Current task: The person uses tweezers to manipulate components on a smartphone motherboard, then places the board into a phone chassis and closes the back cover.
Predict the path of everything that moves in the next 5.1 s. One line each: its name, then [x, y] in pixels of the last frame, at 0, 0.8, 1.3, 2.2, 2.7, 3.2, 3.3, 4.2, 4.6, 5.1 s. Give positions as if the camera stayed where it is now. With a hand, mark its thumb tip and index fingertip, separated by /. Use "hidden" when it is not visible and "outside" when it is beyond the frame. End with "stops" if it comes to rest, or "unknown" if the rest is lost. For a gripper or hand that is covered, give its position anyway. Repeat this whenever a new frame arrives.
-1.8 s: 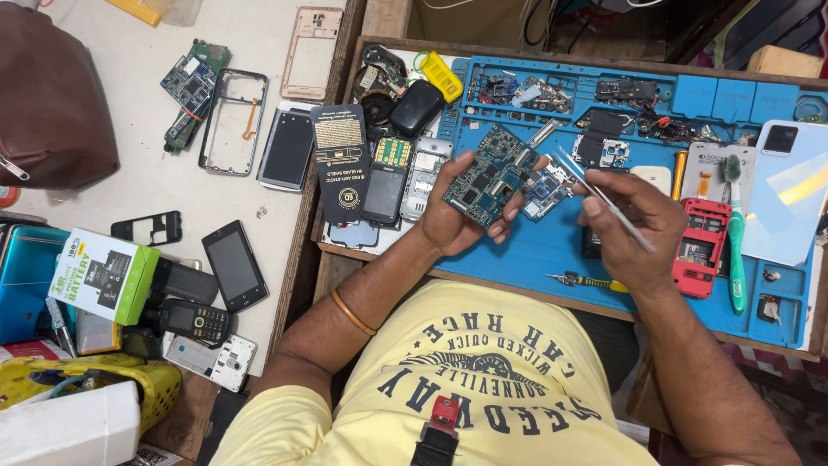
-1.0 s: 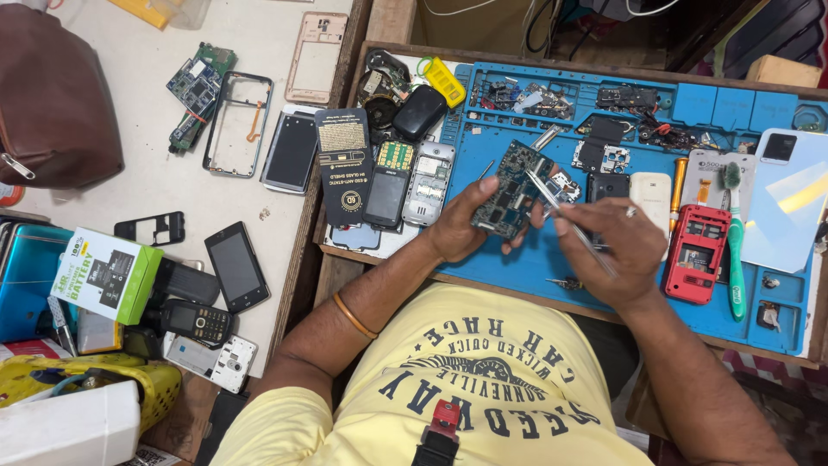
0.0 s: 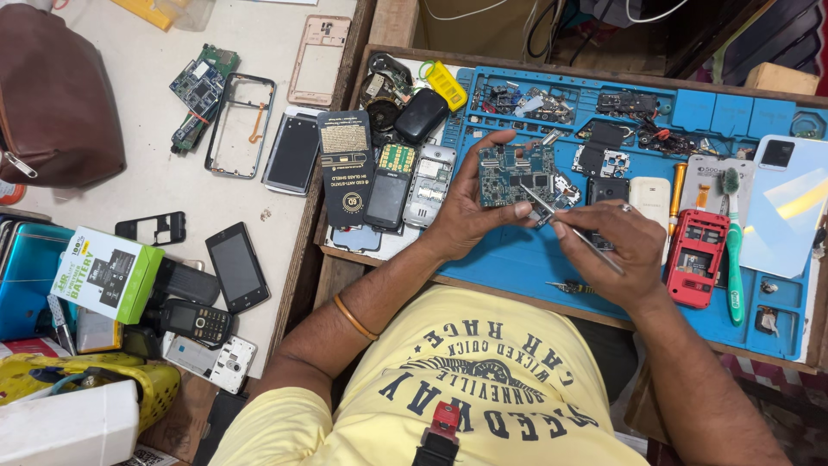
blue-green circuit board: [517, 175] [531, 169] [529, 176] [504, 186] [496, 182] [495, 184] [498, 186] [503, 192] stops
metal tweezers: [571, 228] [588, 214] [593, 216] [571, 222] [546, 240] [530, 252] [530, 252] [553, 230] [559, 225] [543, 242]
left hand: [527, 209]/[510, 131] [481, 154]/[516, 124] [479, 164]/[532, 160] [455, 166]/[535, 156] [454, 163]/[528, 150] [445, 169]/[532, 152] [445, 169]/[536, 153] [445, 155]/[545, 161] [462, 168]/[536, 152] [460, 184]/[534, 155]
right hand: [559, 227]/[561, 215] [577, 211]/[583, 196] [583, 215]/[584, 200] [561, 222]/[565, 209] [536, 237]/[537, 226] [520, 254]/[519, 245] [521, 254]/[520, 244] [546, 232]/[549, 219] [549, 226]/[555, 205] [532, 243]/[534, 229]

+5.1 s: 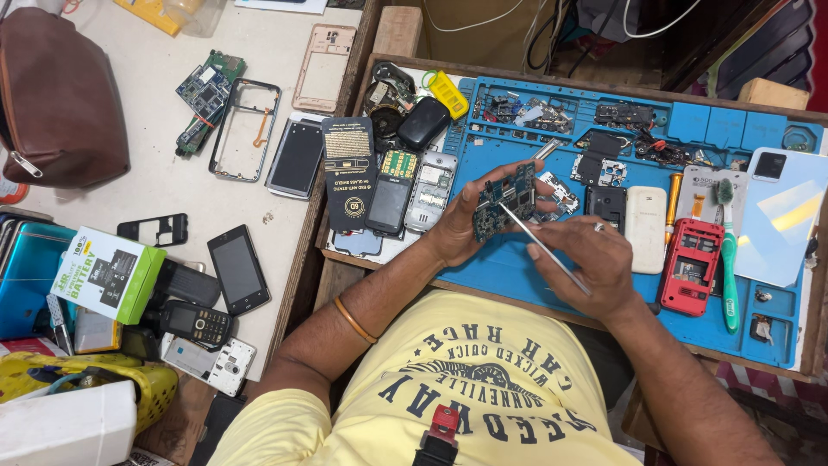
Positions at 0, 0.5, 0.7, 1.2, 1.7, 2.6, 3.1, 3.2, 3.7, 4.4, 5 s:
metal tweezers: [543, 247] [556, 235] [553, 238] [557, 241] [554, 243] [559, 240] [546, 243] [541, 246] [537, 249] [549, 240] [541, 248]
left hand: [463, 189]/[535, 162] [447, 171]/[541, 163] [445, 164]/[539, 159] [443, 160]/[542, 161] [450, 170]/[534, 159] [466, 192]/[539, 161] [465, 172]/[541, 158] [469, 176]/[543, 160] [470, 178]/[546, 159] [468, 175]/[545, 161] [466, 183]/[545, 162]
right hand: [533, 248]/[535, 234] [546, 232]/[554, 223] [545, 234]/[548, 226] [545, 237]/[547, 227] [542, 239]/[545, 231] [549, 237]/[553, 229] [537, 243]/[537, 233] [530, 249]/[531, 240] [528, 251]/[530, 243] [535, 242]/[535, 236] [530, 251]/[532, 241]

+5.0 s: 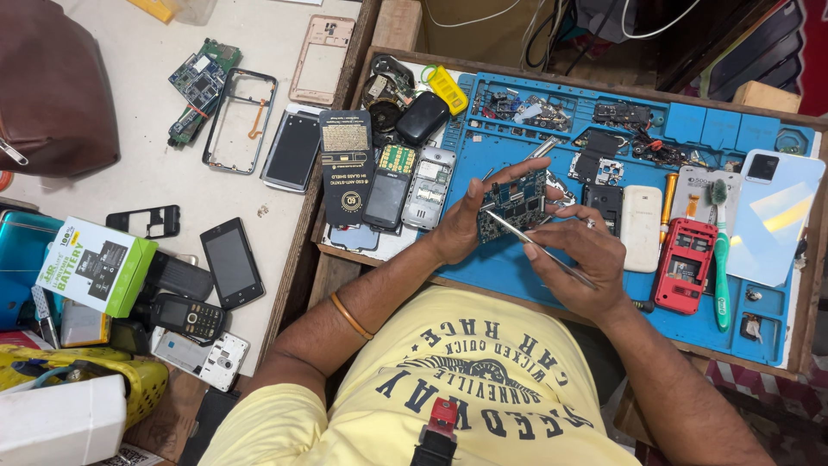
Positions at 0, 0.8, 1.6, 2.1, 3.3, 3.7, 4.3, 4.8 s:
blue-green circuit board: [511, 205] [498, 194] [501, 197] [498, 194] [490, 185] [483, 181] stops
metal tweezers: [540, 249] [548, 237] [576, 220] [576, 221] [565, 231] [564, 232] [569, 229] [565, 235]
left hand: [467, 182]/[544, 163] [441, 160]/[534, 153] [446, 167]/[539, 158] [438, 165]/[536, 151] [430, 161]/[524, 145] [418, 155]/[516, 140] [414, 148]/[516, 139] [412, 147]/[513, 137]
right hand: [528, 252]/[531, 242] [541, 237]/[543, 228] [561, 215]/[563, 208] [564, 216]/[569, 211] [553, 227]/[560, 220] stops

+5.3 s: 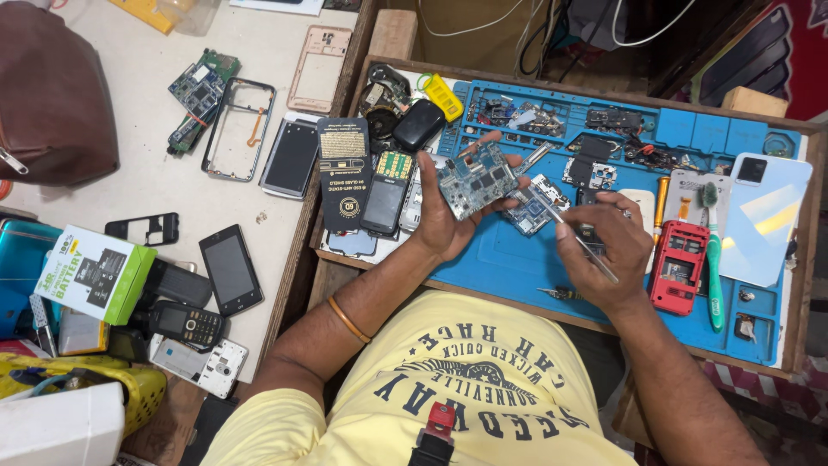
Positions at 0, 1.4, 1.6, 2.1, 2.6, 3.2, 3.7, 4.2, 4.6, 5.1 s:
blue-green circuit board: [476, 179] [514, 208] [519, 196] [523, 212] [520, 205] [519, 191] [524, 195] [525, 197] [532, 209] [524, 196]
metal tweezers: [572, 232] [584, 235] [593, 230] [579, 234] [583, 230] [595, 228] [594, 227] [606, 233] [592, 237] [608, 231]
left hand: [413, 160]/[494, 135] [474, 176]/[547, 164] [480, 162]/[553, 155] [486, 212]/[550, 170] [486, 179]/[544, 172] [475, 154]/[525, 168] [509, 174]/[534, 170] [512, 175]/[527, 176] [522, 194]/[535, 189] [510, 177]/[525, 175]
right hand: [561, 224]/[566, 220] [557, 216]/[557, 209] [566, 207]/[566, 201] [556, 210]/[563, 206] [562, 207]/[567, 204] [565, 204]/[563, 203] [563, 207]/[560, 207] [563, 216]/[553, 216] [547, 230]/[541, 221] [565, 214]/[555, 212]

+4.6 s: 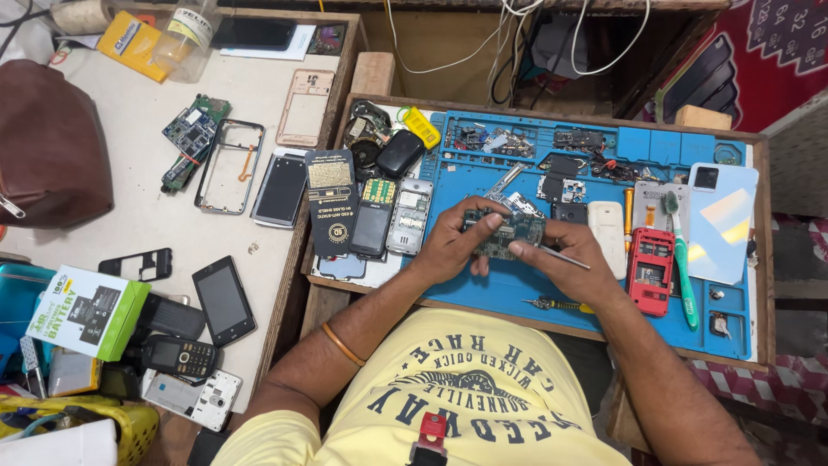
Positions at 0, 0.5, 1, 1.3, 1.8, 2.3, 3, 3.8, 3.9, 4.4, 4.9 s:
blue-green circuit board: [503, 233] [495, 222] [501, 220] [506, 218] [509, 219] [512, 218] [514, 219] [500, 226] stops
metal tweezers: [561, 256] [575, 250] [568, 251] [572, 252] [578, 257] [582, 256] [585, 253] [567, 257] [573, 256] [571, 252] [566, 240]
left hand: [492, 220]/[505, 215] [480, 205]/[495, 202] [479, 207]/[490, 191] [476, 204]/[483, 207] [480, 203]/[487, 206] [475, 201]/[489, 217] [482, 208]/[495, 207] [492, 219]/[503, 218] [493, 219]/[504, 217] [489, 221]/[490, 181] [489, 216]/[490, 189]
right hand: [520, 252]/[514, 245] [535, 237]/[526, 236] [529, 240]/[530, 242] [534, 236]/[538, 239] [534, 240]/[539, 251] [537, 231]/[540, 241] [545, 225]/[542, 233] [525, 247]/[534, 250] [529, 238]/[534, 247] [532, 237]/[530, 238] [530, 236]/[535, 206]

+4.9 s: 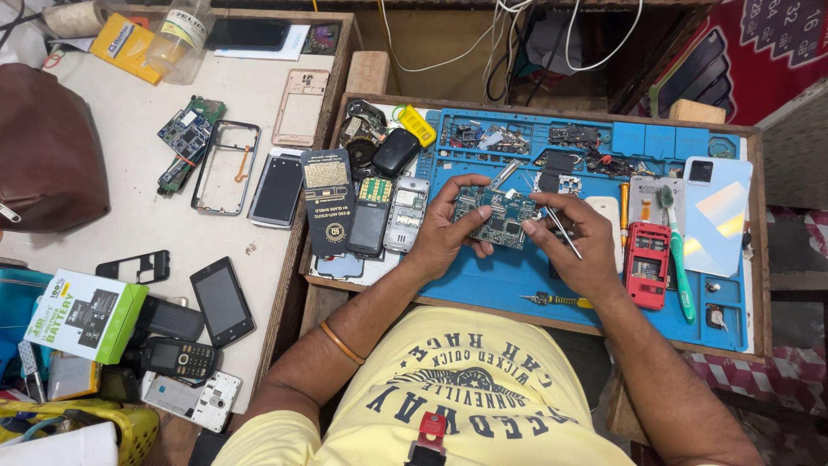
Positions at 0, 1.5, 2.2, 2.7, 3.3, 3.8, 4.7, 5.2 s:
blue-green circuit board: [495, 216] [487, 222] [487, 210] [474, 193] [475, 160] [485, 208] [523, 217] [520, 225]
metal tweezers: [563, 232] [541, 236] [543, 233] [525, 250] [536, 220] [576, 236] [602, 243] [599, 249]
left hand: [486, 209]/[486, 182] [449, 205]/[510, 203] [476, 240]/[501, 176] [457, 218]/[493, 170] [427, 154]/[500, 162] [435, 188]/[507, 202] [351, 185]/[309, 200] [151, 211]/[100, 211]
right hand: [527, 228]/[532, 198] [501, 268]/[525, 202] [527, 232]/[529, 208] [516, 246]/[516, 232] [526, 213]/[525, 203] [546, 218]/[537, 212] [568, 213]/[561, 223] [560, 221]/[556, 228]

